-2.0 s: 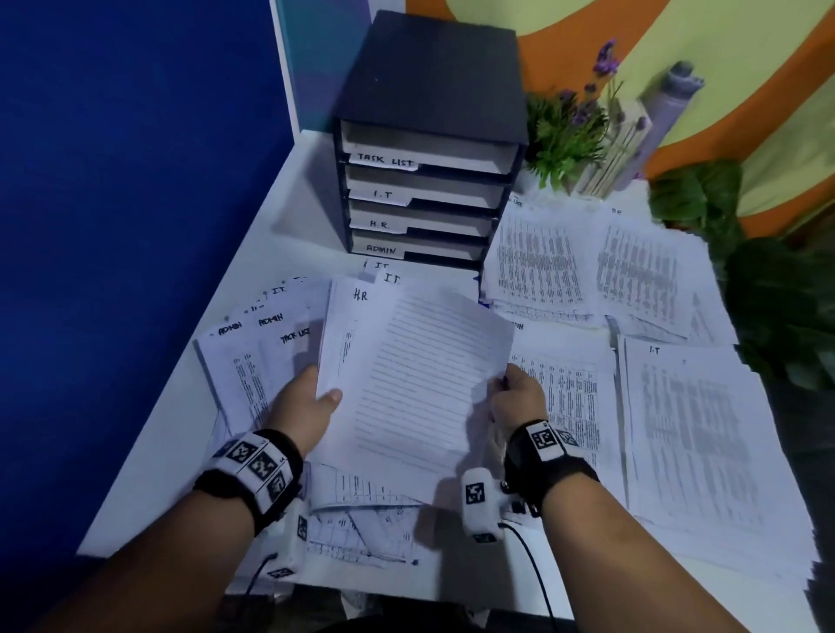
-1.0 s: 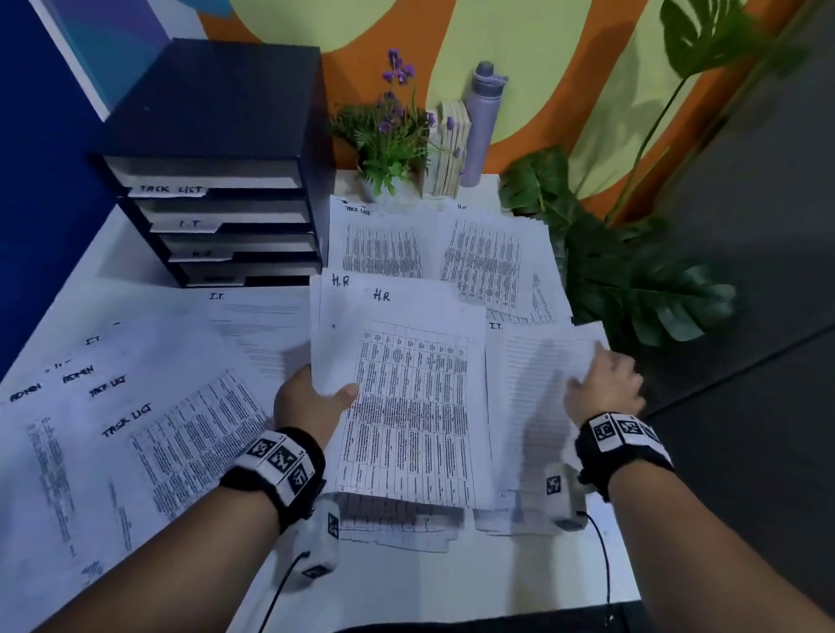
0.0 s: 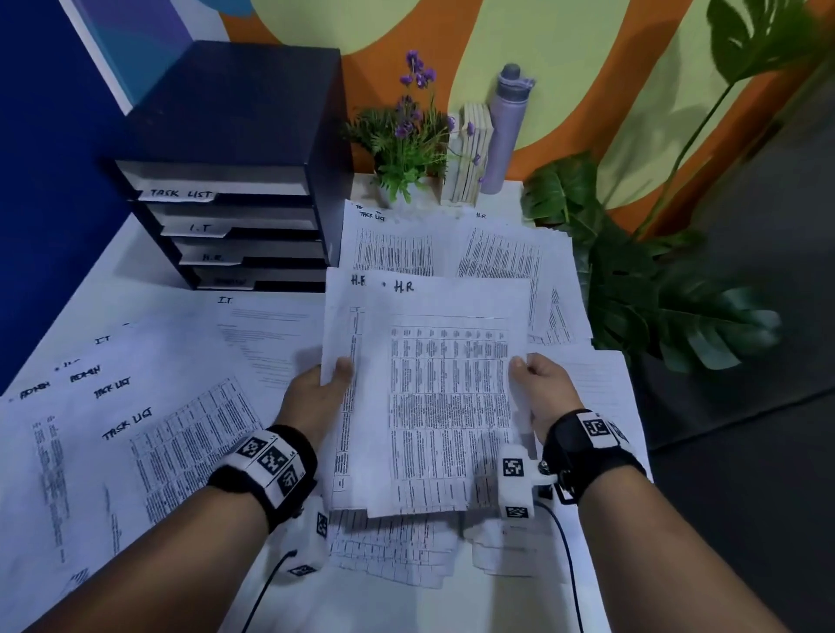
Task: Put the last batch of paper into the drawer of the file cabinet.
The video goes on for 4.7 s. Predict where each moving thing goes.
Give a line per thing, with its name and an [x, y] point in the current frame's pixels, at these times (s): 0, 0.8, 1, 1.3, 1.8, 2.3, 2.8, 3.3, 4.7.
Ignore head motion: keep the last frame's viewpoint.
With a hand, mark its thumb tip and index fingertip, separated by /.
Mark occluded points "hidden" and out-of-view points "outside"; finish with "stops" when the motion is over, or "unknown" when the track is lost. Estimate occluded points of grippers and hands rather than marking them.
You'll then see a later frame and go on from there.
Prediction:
printed sheets labeled H.R.: [431, 394] [516, 284] stops
printed sheets labeled TASK LIST: [176, 450] [176, 450] [176, 450] [220, 471] [229, 498] [238, 489] [251, 458] [225, 445] [219, 473]
printed sheets labeled ADMIN: [59, 470] [59, 470] [59, 470] [59, 470] [59, 470] [92, 429] [100, 419] [88, 413] [114, 444]
left hand: [346, 354]/[355, 358] [343, 358]/[331, 332] [320, 363]/[311, 336] [237, 397]/[196, 370] [170, 463]/[116, 436] [121, 467]/[104, 441] [150, 448]/[144, 447] [98, 425]/[120, 440] [105, 471]/[63, 421]
right hand: [511, 356]/[523, 378] [548, 331]/[552, 330] [561, 326]/[581, 307] [444, 335]/[435, 324] [250, 432]/[271, 397] [275, 415]/[272, 415] [301, 404]/[302, 418] [277, 407]/[282, 418] [263, 421]/[266, 419]

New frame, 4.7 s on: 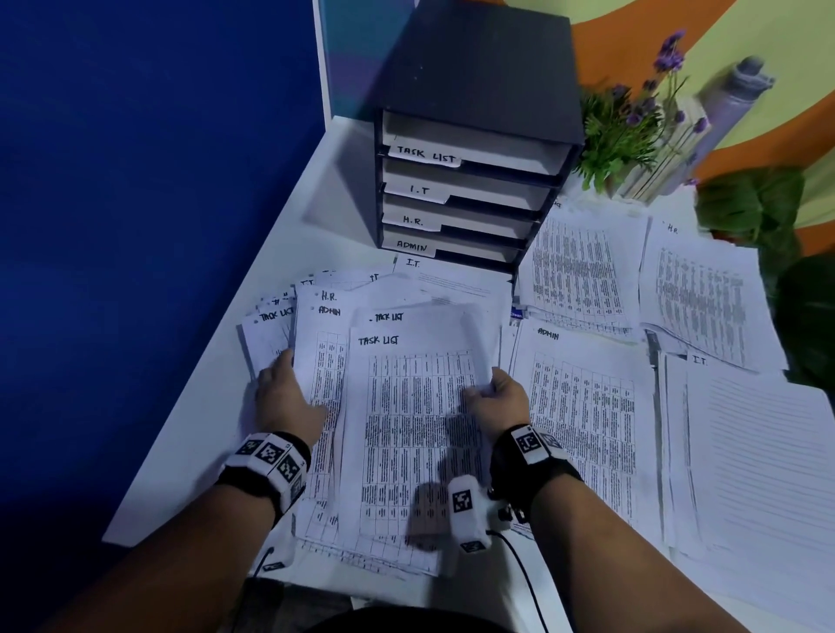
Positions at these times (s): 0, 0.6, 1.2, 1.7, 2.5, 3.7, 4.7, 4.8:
printed sheets labeled TASK LIST: [415, 431] [434, 402] [458, 390] [540, 383] [601, 340] [584, 262] stops
printed sheets labeled ADMIN: [326, 385] [322, 389] [373, 383] [472, 349] [525, 346] [575, 412] [595, 420] [595, 420]
single printed sheet labeled H.R.: [330, 295] [330, 295] [330, 295] [330, 295] [330, 295] [330, 295] [436, 448] [434, 444]
left hand: [323, 409]/[289, 356] [273, 369]/[274, 363] [377, 344]/[389, 361] [480, 370]/[466, 372] [485, 331]/[479, 334] [495, 375]/[481, 358] [373, 466]/[316, 413] [370, 445]/[336, 426]
right hand: [468, 391]/[470, 390] [494, 383]/[496, 376] [515, 379]/[518, 372] [627, 362]/[604, 370] [669, 382]/[676, 341] [634, 385]/[643, 333] [461, 404]/[468, 404] [454, 404]/[463, 385]

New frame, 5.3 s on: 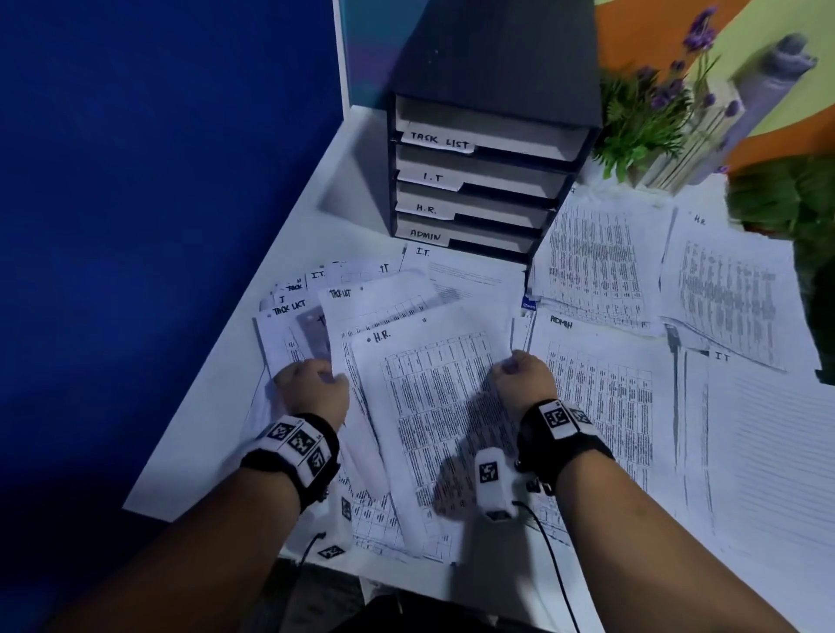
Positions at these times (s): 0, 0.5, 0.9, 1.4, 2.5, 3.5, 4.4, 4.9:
single printed sheet labeled H.R.: [437, 418] [423, 410] [415, 423] [428, 418] [570, 326] [749, 299] stops
thicker batch of sheets labeled TASK LIST: [342, 346] [323, 378] [326, 359] [361, 331] [516, 248] [621, 363] [584, 371] [581, 375]
left hand: [337, 379]/[336, 378] [299, 382]/[264, 364] [316, 391]/[303, 382] [336, 384]/[330, 368] [549, 310]/[536, 305] [599, 335]/[581, 333] [503, 316]/[492, 324] [500, 315]/[495, 316]
right hand: [496, 366]/[499, 363] [491, 370]/[493, 375] [478, 372]/[474, 376] [488, 373]/[493, 381] [673, 371]/[665, 366] [738, 327]/[724, 331] [714, 350]/[710, 331] [711, 351]/[724, 360]

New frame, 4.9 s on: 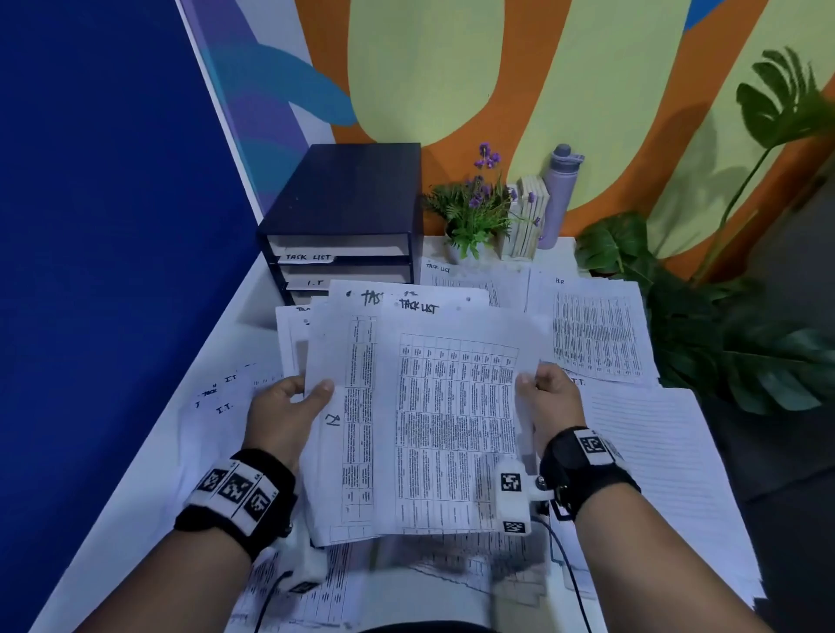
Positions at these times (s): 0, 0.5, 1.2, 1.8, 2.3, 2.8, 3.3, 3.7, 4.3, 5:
thicker batch of sheets labeled TASK LIST: [431, 418] [425, 420] [412, 410] [401, 416] [409, 405] [501, 375] [473, 317] stops
batch of printed sheets labeled I.T.: [215, 431] [215, 431] [215, 431] [215, 431] [215, 431] [215, 431] [215, 431] [298, 456] [309, 439] [310, 427]
left hand: [331, 380]/[330, 381] [341, 378]/[342, 382] [329, 373]/[323, 331] [349, 372]/[321, 327] [363, 383]/[360, 388] [357, 397]/[343, 380] [276, 441]/[261, 425] [263, 485]/[213, 455] [221, 493]/[204, 474] [250, 469]/[234, 436]
right hand: [521, 377]/[525, 382] [500, 373]/[493, 362] [496, 381]/[491, 362] [467, 373]/[472, 347] [478, 411]/[478, 382] [556, 417]/[556, 417] [507, 365]/[507, 352] [385, 428]/[375, 429] [375, 433]/[376, 440] [371, 426]/[372, 429]

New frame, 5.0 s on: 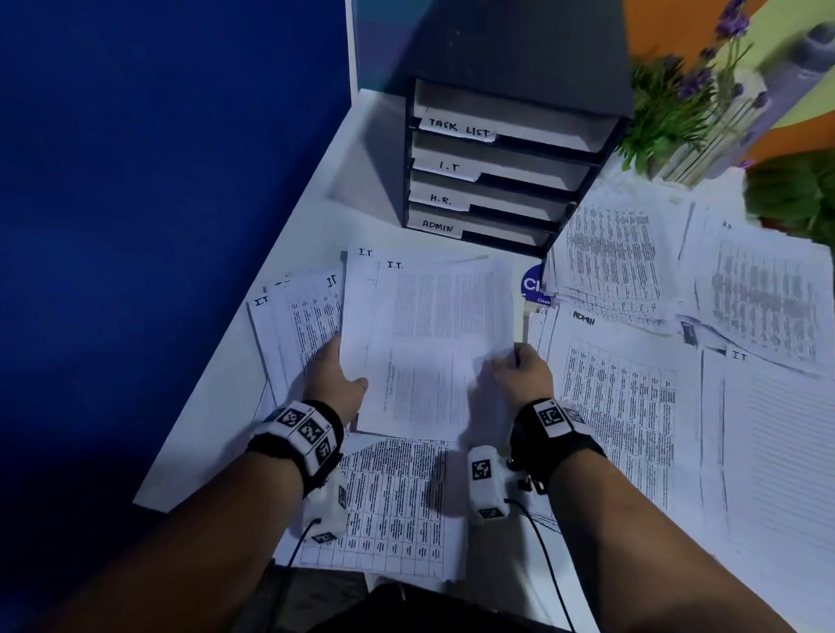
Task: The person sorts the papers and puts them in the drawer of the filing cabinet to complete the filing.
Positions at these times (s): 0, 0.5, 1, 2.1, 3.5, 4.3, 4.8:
batch of printed sheets labeled I.T.: [428, 346] [390, 373] [390, 350] [460, 366] [498, 320] [790, 472] [758, 465]
thicker batch of sheets labeled ADMIN: [391, 502] [391, 502] [391, 502] [383, 471] [459, 449] stops
left hand: [360, 379]/[340, 337] [310, 384]/[261, 366] [307, 375]/[300, 350] [355, 436]/[316, 392] [414, 310]/[413, 297] [640, 506]/[651, 439] [637, 513]/[637, 437]
right hand: [498, 359]/[499, 363] [480, 370]/[482, 370] [486, 356]/[502, 361] [520, 374]/[530, 375] [557, 365]/[568, 347] outside [829, 525]/outside

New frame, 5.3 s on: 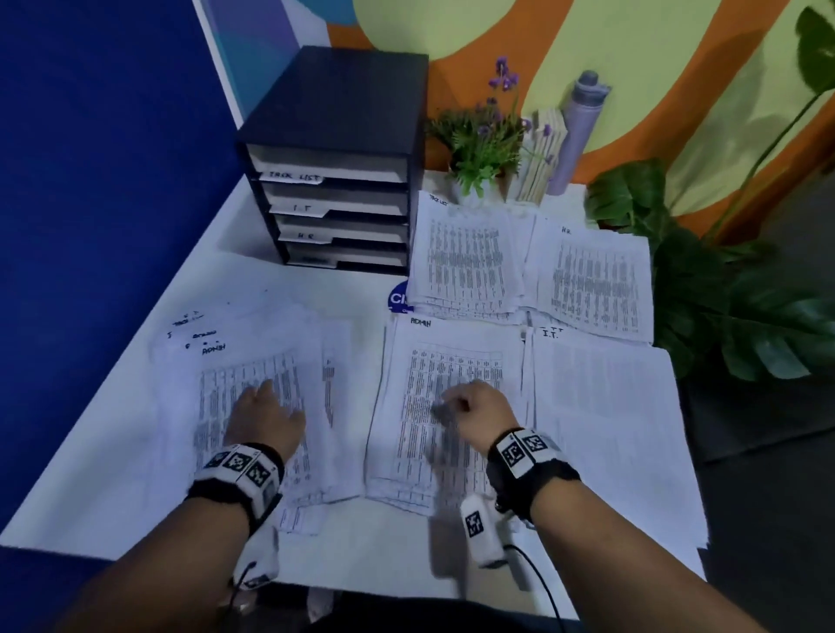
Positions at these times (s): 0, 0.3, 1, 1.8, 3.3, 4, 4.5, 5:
thicker batch of sheets labeled ADMIN: [248, 418] [233, 425] [226, 419] [225, 413] [253, 446] [239, 426] [233, 419] [198, 359]
left hand: [296, 408]/[261, 382] [225, 449]/[175, 415] [216, 407]/[217, 403] [197, 411]/[193, 404] [204, 414]/[198, 398] [211, 395]/[216, 389] [200, 407]/[208, 390] [157, 335]/[200, 341]
right hand: [454, 406]/[442, 399] [347, 413]/[339, 409] [355, 398]/[345, 389] [381, 395]/[374, 392] [377, 416]/[371, 413] [370, 398]/[362, 377] [360, 401]/[357, 388] [353, 345]/[348, 325]

